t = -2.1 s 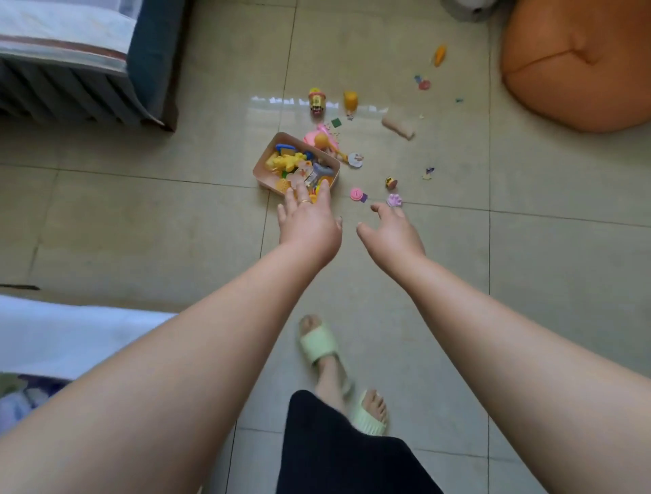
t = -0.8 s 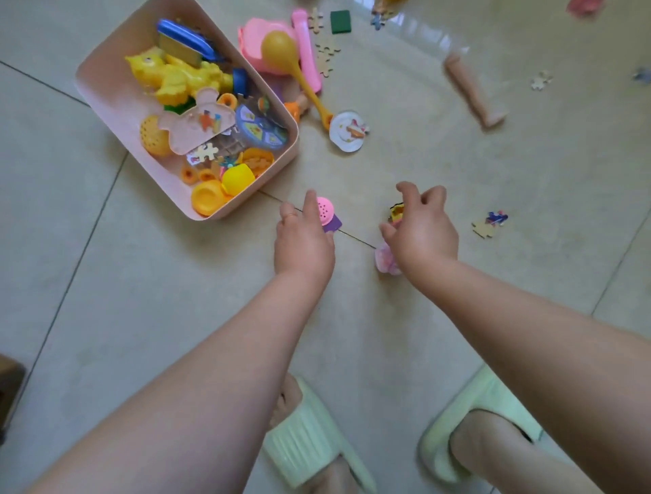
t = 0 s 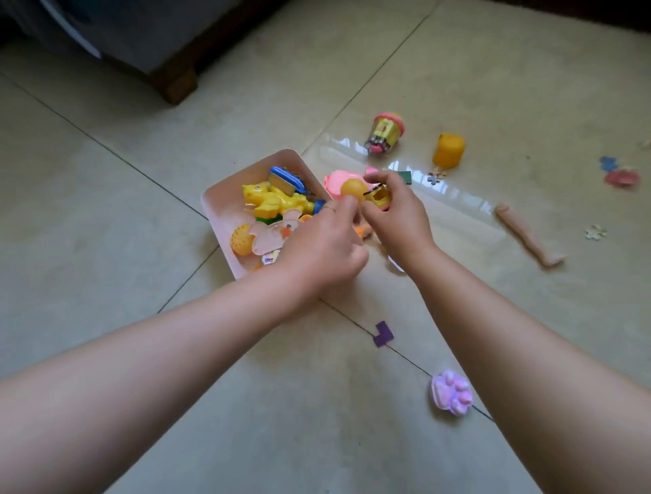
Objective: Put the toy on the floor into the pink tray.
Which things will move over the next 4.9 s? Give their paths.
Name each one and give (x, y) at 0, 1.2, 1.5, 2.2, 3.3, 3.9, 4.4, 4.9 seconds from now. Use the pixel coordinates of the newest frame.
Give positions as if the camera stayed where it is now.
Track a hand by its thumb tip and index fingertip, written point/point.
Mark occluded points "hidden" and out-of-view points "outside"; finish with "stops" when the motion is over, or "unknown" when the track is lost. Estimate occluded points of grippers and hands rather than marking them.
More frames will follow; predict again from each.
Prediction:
small yellow cake toy: (378, 196) hidden hidden hidden (290, 263) stops
orange toy spoon: (355, 190) (353, 201) (284, 177) (228, 215) stops
white picture disc: (396, 265) (424, 250) (363, 206) (342, 253) stops
pink toy case: (341, 183) (341, 183) (341, 183) (355, 189) (250, 177) (236, 196) (225, 210) (225, 210)
pink plastic stick: (371, 174) (371, 174) (371, 174) (371, 174) (302, 174) (256, 239) stops
small orange doll figure: (362, 231) (362, 231) (362, 231) (362, 231) hidden hidden hidden (372, 215)
cream puzzle piece: (394, 209) (394, 209) (394, 209) (394, 209) (394, 209) (394, 209) (392, 217) (392, 229)
left hand: (360, 247)/(357, 226) (392, 223)/(405, 220) (331, 218)/(340, 202) (338, 195)/(343, 166) (262, 180)/(223, 172) (238, 180)/(236, 174) (374, 221)/(357, 215) (373, 219)/(364, 208)
right hand: (365, 203)/(367, 180) (423, 247)/(430, 248) (360, 206)/(365, 205) (379, 208)/(390, 201) (321, 193)/(329, 197) (342, 193)/(339, 191) (392, 219)/(398, 210) (390, 228)/(397, 216)

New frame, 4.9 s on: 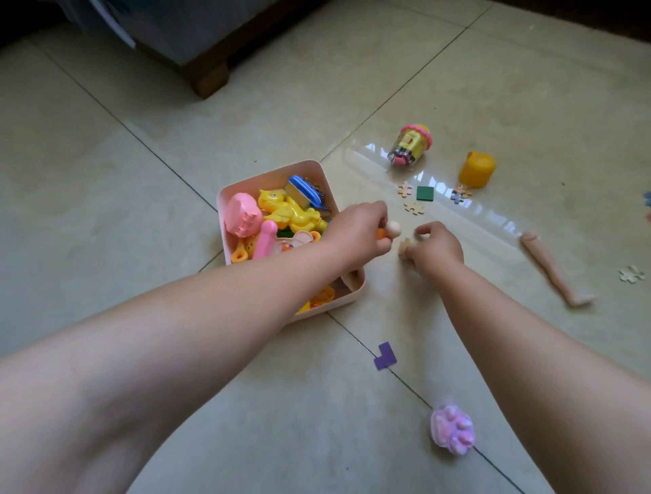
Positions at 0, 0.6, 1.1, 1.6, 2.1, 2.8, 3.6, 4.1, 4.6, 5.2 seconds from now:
small orange doll figure: (388, 231) (299, 251) stops
cream puzzle piece: (414, 209) (414, 209) (414, 209) (397, 231) hidden hidden hidden hidden hidden hidden
pink patterned puzzle piece: (405, 189) (405, 189) (405, 189) (405, 189) (405, 189) (405, 189) (391, 193) hidden hidden hidden
green square tile: (425, 193) (425, 193) (425, 193) (425, 193) (425, 193) (425, 193) (431, 217) (337, 201) hidden hidden
yellow toy cup with pink rim: (410, 146) (410, 146) (410, 146) (410, 146) (410, 146) (410, 146) (410, 146) (410, 146) (410, 146) (423, 137)
orange-yellow toy pot: (476, 169) (476, 169) (476, 169) (476, 169) (476, 169) (476, 169) (476, 169) (476, 169) (476, 169) (464, 187)
blue and orange puzzle pieces: (460, 194) (460, 194) (460, 194) (460, 194) (460, 194) (460, 194) (460, 194) (460, 194) (460, 194) (449, 220)
left hand: (388, 235)/(380, 223) (297, 204)/(292, 179) (356, 225)/(357, 217) (367, 227)/(371, 218) (292, 201)/(278, 181) (403, 200)/(394, 169) (391, 196)/(388, 191) (287, 177)/(284, 182) (382, 174)/(375, 135) (417, 150)/(420, 108)
right hand: (406, 245)/(414, 234) (374, 207)/(374, 207) (402, 216)/(416, 200) (395, 231)/(404, 226) (316, 218)/(326, 215) (416, 206)/(435, 173) (428, 215)/(435, 213) (338, 200)/(338, 204) (461, 197)/(471, 172) (460, 207)/(456, 175)

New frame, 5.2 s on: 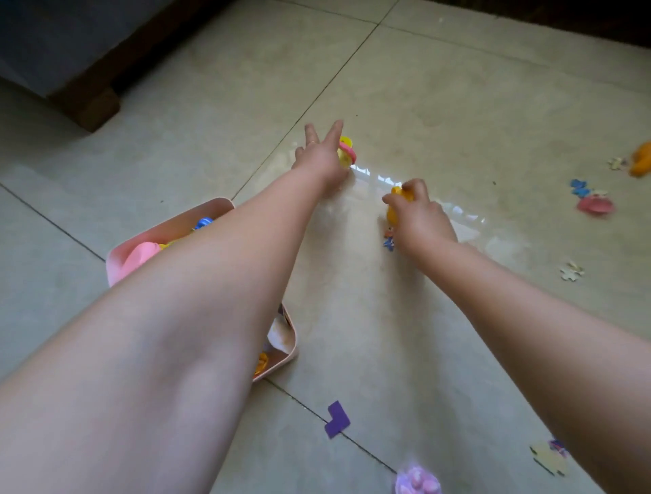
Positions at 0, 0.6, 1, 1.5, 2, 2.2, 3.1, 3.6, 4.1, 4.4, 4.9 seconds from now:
yellow toy cup with pink rim: (345, 155) (343, 210) (203, 222) (137, 357) stops
orange-yellow toy pot: (398, 203) (401, 263) (255, 239) (242, 277) stops
doll leg: (497, 285) (497, 285) (497, 285) (497, 285) (497, 285) (521, 290) (331, 283) (213, 278) (203, 275) stops
blue and orange puzzle pieces: (390, 239) (403, 308) (403, 307) (402, 305) (401, 304) (401, 304) (404, 307) (310, 335) (310, 335) (308, 320) (373, 286)
left hand: (342, 168)/(338, 121) (350, 223)/(339, 202) (233, 228)/(207, 208) (190, 262)/(161, 273) (326, 210)/(315, 165) (361, 190)/(354, 145) (300, 206)/(317, 201) (175, 270)/(174, 255) (235, 234)/(241, 222) (295, 226)/(302, 207) (337, 227)/(333, 220)
right hand: (397, 226)/(388, 191) (412, 283)/(391, 262) (235, 235)/(266, 212) (249, 254)/(264, 227) (429, 254)/(429, 220) (445, 260)/(446, 231) (412, 246)/(391, 207) (197, 215)/(211, 186) (312, 309)/(302, 293) (310, 321)/(313, 306) (375, 288)/(380, 281)

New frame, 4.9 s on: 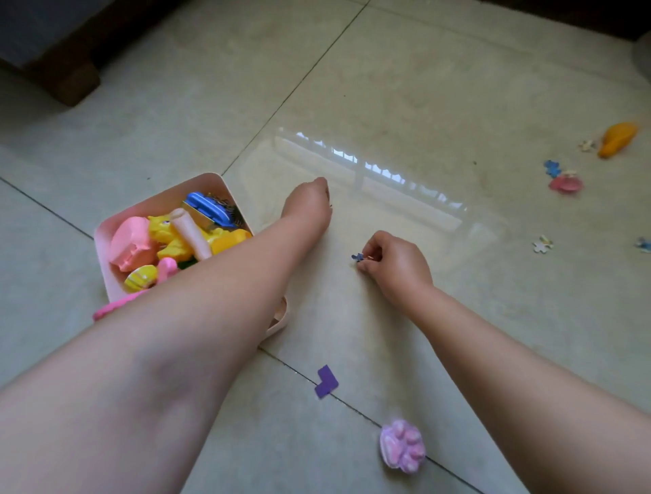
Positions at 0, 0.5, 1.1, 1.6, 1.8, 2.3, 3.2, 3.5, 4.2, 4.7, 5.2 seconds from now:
pink tray: (188, 263) (188, 263) (188, 263) (188, 263) (188, 263) (188, 263) (188, 263) (188, 263) (188, 263) (188, 263) (278, 251)
blue and orange puzzle pieces: (359, 258) (357, 234) (384, 251) (222, 194) hidden hidden hidden hidden hidden hidden hidden
cream puzzle piece: (330, 207) (308, 235) (329, 237) (193, 170) hidden hidden hidden hidden hidden hidden hidden
cream puzzle piece: hidden hidden hidden hidden hidden hidden (401, 283) (388, 286) (374, 267) hidden hidden
purple L-shaped tile: (327, 382) (327, 382) (327, 382) (327, 382) (327, 382) (327, 382) (333, 391) (337, 385) (341, 358) hidden hidden
left hand: (325, 203)/(321, 197) (288, 215)/(291, 195) (321, 230)/(314, 222) (193, 178)/(196, 168) (177, 191)/(186, 176) (336, 248)/(339, 240) (317, 373)/(324, 362) (321, 373)/(327, 367) (337, 361)/(340, 351) (230, 279)/(217, 268) (295, 259)/(293, 240)
right hand: (361, 261)/(366, 254) (359, 233)/(364, 226) (386, 250)/(388, 236) (243, 198)/(236, 175) (257, 201)/(255, 170) (379, 269)/(381, 252) (404, 306)/(412, 294) (393, 309)/(399, 296) (373, 295)/(372, 292) (249, 276)/(272, 256) (354, 287)/(365, 276)

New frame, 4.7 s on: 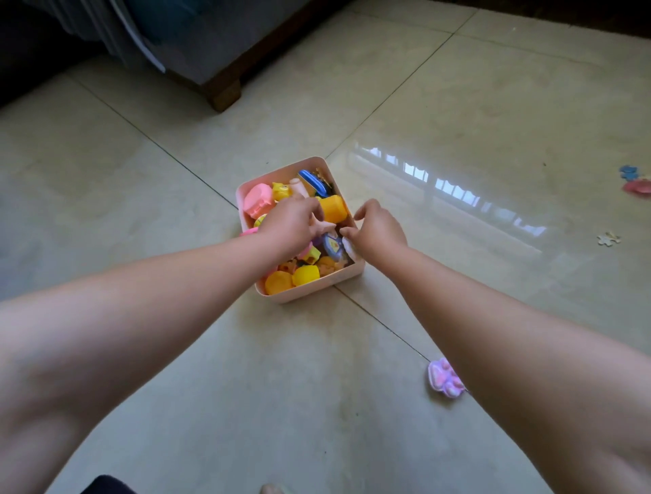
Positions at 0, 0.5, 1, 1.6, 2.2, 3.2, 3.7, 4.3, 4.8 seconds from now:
pink tray: (300, 229) (361, 215) (477, 212) (480, 202) stops
white puzzle piece: (608, 239) (608, 239) (608, 239) (608, 239) (604, 277) (628, 245) (575, 213) (520, 179) (520, 179)
blue and purple puzzle piece: hidden hidden hidden (574, 362) (582, 350) (631, 291) hidden hidden hidden
left hand: (327, 224)/(319, 217) (377, 214)/(376, 202) (539, 225)/(547, 211) (600, 242)/(611, 218) (593, 249)/(603, 254) (634, 252)/(640, 243) (520, 152)/(520, 140) (624, 194)/outside (606, 221)/(621, 221)
right hand: (340, 226)/(357, 216) (419, 248)/(428, 243) (538, 257)/(523, 277) (591, 352)/(592, 338) (577, 353)/(594, 352) (627, 284)/(626, 281) (576, 205)/(578, 181) outside outside

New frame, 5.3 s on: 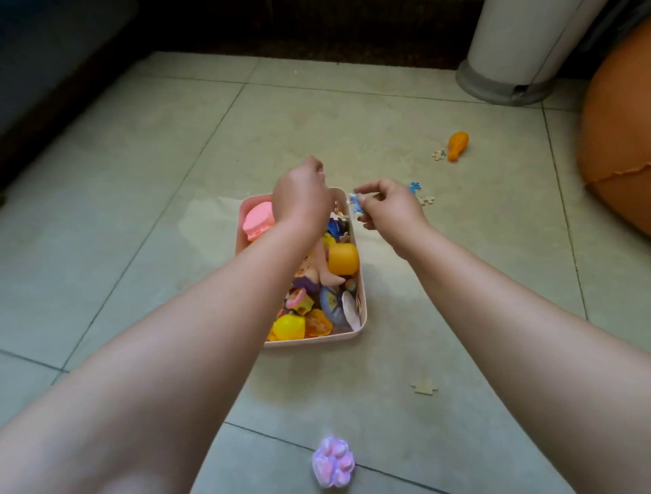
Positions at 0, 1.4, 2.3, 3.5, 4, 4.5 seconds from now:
cream patterned puzzle piece: (427, 201) (443, 215) (367, 198) hidden hidden hidden
orange toy drumstick: (458, 145) (458, 145) (458, 145) (456, 142) (436, 223) (472, 274)
white and blue puzzle piece: (438, 155) (438, 155) (438, 155) (435, 159) (423, 247) hidden
left hand: (316, 173)/(319, 164) (407, 199)/(410, 197) (333, 189)/(327, 190) (422, 239)/(411, 194) (418, 250)/(412, 216) (428, 290)/(419, 281)
right hand: (363, 194)/(358, 191) (447, 215)/(455, 210) (367, 200)/(370, 200) (436, 157)/(435, 148) (430, 245)/(421, 227) (466, 291)/(456, 270)

